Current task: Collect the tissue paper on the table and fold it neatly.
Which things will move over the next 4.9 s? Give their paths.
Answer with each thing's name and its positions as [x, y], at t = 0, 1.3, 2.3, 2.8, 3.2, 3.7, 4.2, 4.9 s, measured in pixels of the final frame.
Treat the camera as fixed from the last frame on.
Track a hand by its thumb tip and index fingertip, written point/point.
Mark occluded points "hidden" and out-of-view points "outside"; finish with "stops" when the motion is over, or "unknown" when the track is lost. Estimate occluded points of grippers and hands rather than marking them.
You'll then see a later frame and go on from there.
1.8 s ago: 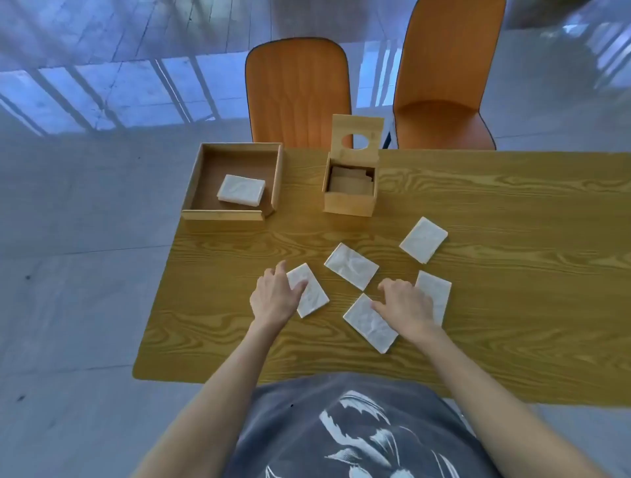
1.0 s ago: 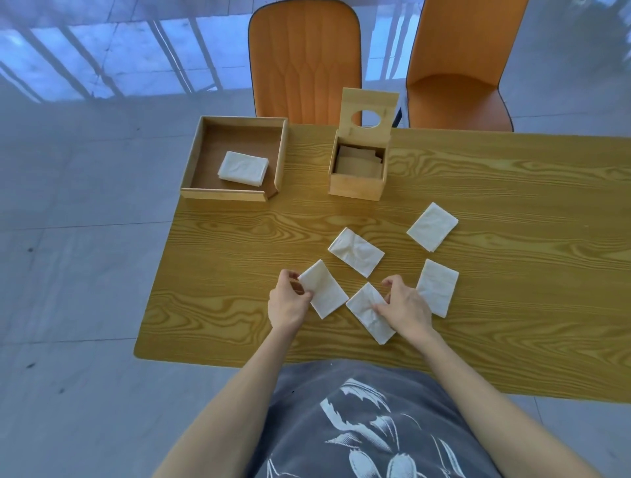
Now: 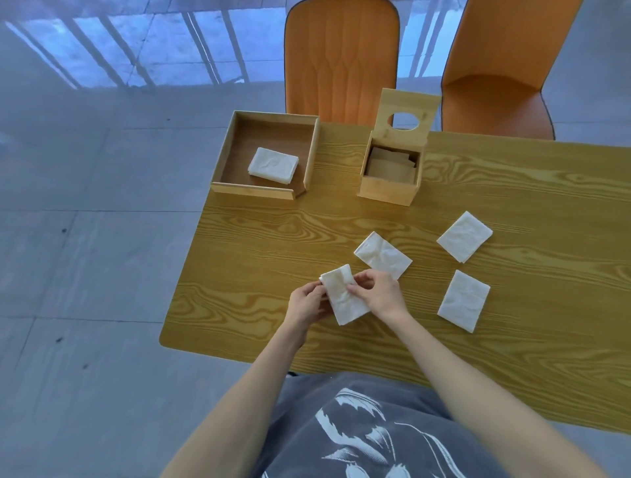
folded white tissue: [383, 256] [388, 271] [355, 287] [386, 284] [398, 285] [402, 287] [397, 288] hidden
folded white tissue: [463, 301] [463, 301] [463, 301] [463, 301] [461, 299] [456, 297] [426, 279] [398, 288]
left hand: [327, 288]/[334, 288] [333, 286]/[328, 279] [348, 281]/[341, 276] [376, 280]/[366, 272] [388, 279]/[378, 270] [394, 285]/[383, 273] [389, 280]/[382, 274] [396, 285]/[386, 275]
right hand: [346, 285]/[352, 281] [390, 264]/[396, 264] [355, 277]/[361, 278] [426, 278]/[429, 278] [470, 292]/[496, 298] [462, 291]/[484, 290] [438, 269]/[437, 270] [410, 273]/[417, 273]

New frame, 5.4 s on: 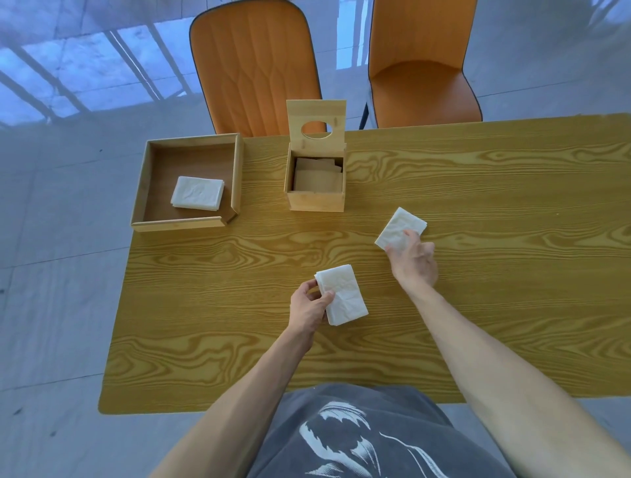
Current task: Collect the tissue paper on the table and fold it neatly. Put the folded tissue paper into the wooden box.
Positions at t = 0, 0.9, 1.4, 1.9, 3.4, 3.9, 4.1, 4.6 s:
folded white tissue: [400, 230] [386, 273] [375, 274] [339, 295] [328, 293] [321, 281] [320, 275] [323, 216]
left hand: [333, 294]/[322, 282] [330, 295]/[320, 284] [324, 292]/[319, 285] [320, 288]/[324, 287] [306, 305]/[310, 290] [301, 289]/[301, 277] [302, 283]/[304, 269] [296, 204]/[293, 196]
right hand: [390, 244]/[409, 231] [386, 271]/[402, 265] [383, 264]/[384, 259] [344, 283]/[347, 280] [338, 300]/[340, 287] [337, 286]/[338, 276] [334, 281]/[335, 269] [334, 208]/[341, 197]

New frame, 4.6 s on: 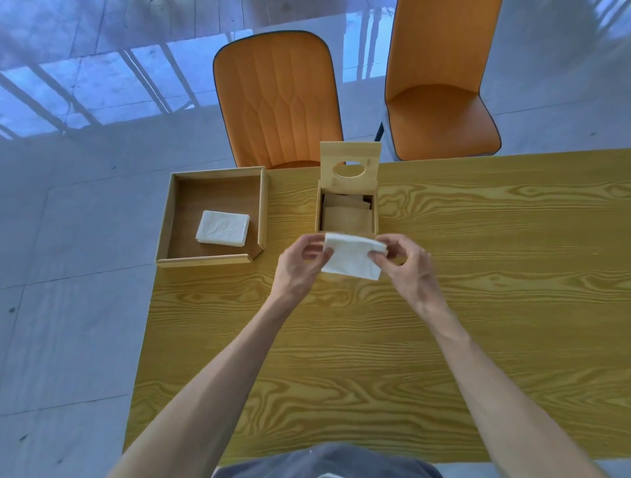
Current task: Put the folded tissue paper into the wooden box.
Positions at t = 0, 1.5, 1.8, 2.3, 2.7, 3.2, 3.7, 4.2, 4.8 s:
folded white tissue: [353, 255] [366, 214] [366, 214] [366, 214] [366, 214] [366, 214] [366, 214] [366, 214] hidden
stack of white tissues: [223, 228] [223, 228] [223, 228] [214, 226] [214, 225] [204, 229] [199, 228] [204, 224] [295, 212]
left hand: [331, 249]/[326, 239] [259, 213]/[261, 215] [209, 223]/[201, 215] [197, 220]/[186, 209] [211, 224]/[211, 226] [205, 238]/[205, 222] [202, 241]/[204, 228] [210, 235]/[216, 224] [294, 204]/[287, 197]
right hand: [371, 254]/[377, 241] [303, 186]/[305, 189] [248, 221]/[248, 222] [229, 229]/[230, 224] [230, 228]/[231, 224] [227, 236]/[228, 213] [231, 232]/[227, 221] [245, 225]/[243, 216] [333, 211]/[339, 201]

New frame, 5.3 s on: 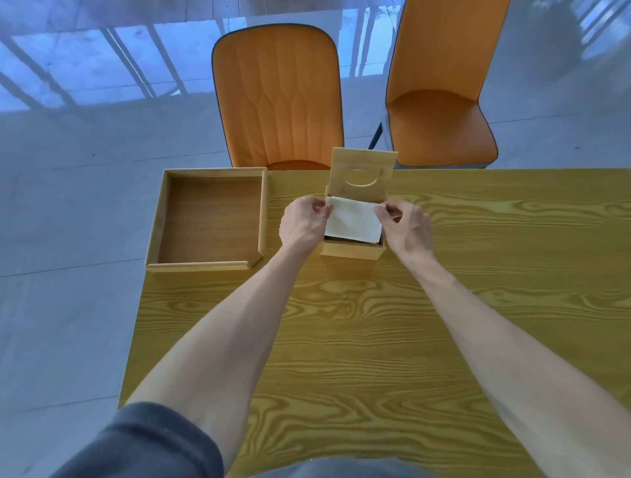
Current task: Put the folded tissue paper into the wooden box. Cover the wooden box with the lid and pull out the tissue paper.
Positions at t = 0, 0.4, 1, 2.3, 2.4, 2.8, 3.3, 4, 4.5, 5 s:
wooden lid with oval hole: [361, 176] [361, 176] [361, 176] [357, 208] [356, 209] [355, 213] stops
left hand: [331, 200]/[325, 202] [331, 210]/[316, 201] [337, 135]/[326, 182] [336, 220]/[321, 214] [336, 223]/[321, 216] [335, 229]/[320, 216] [337, 238]/[318, 217] [343, 227]/[321, 211] stops
right hand: [379, 204]/[382, 209] [372, 211]/[388, 204] [394, 143]/[385, 183] [380, 221]/[389, 215] [380, 222]/[389, 217] [380, 227]/[389, 224] [378, 231]/[386, 229] [364, 214]/[370, 207] [348, 209]/[347, 207] [350, 214]/[355, 211]

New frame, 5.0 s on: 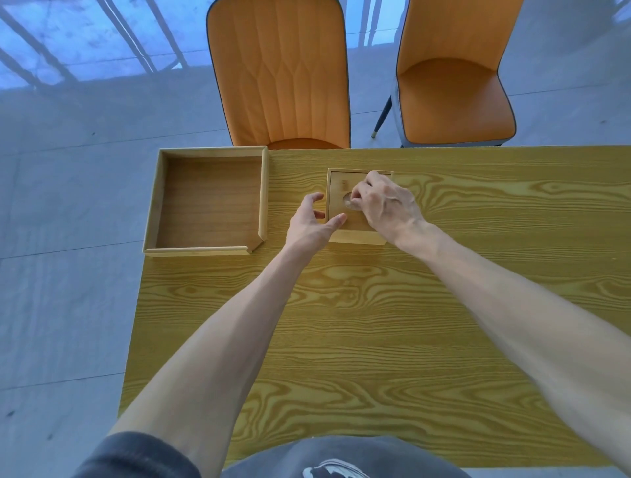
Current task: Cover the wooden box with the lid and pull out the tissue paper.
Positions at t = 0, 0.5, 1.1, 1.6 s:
stack of white tissues: [352, 201] [358, 199] [359, 199] [365, 195]
right hand: [355, 197]/[360, 194] [356, 206]/[362, 188] [364, 198]/[366, 197] [378, 193]/[376, 192]

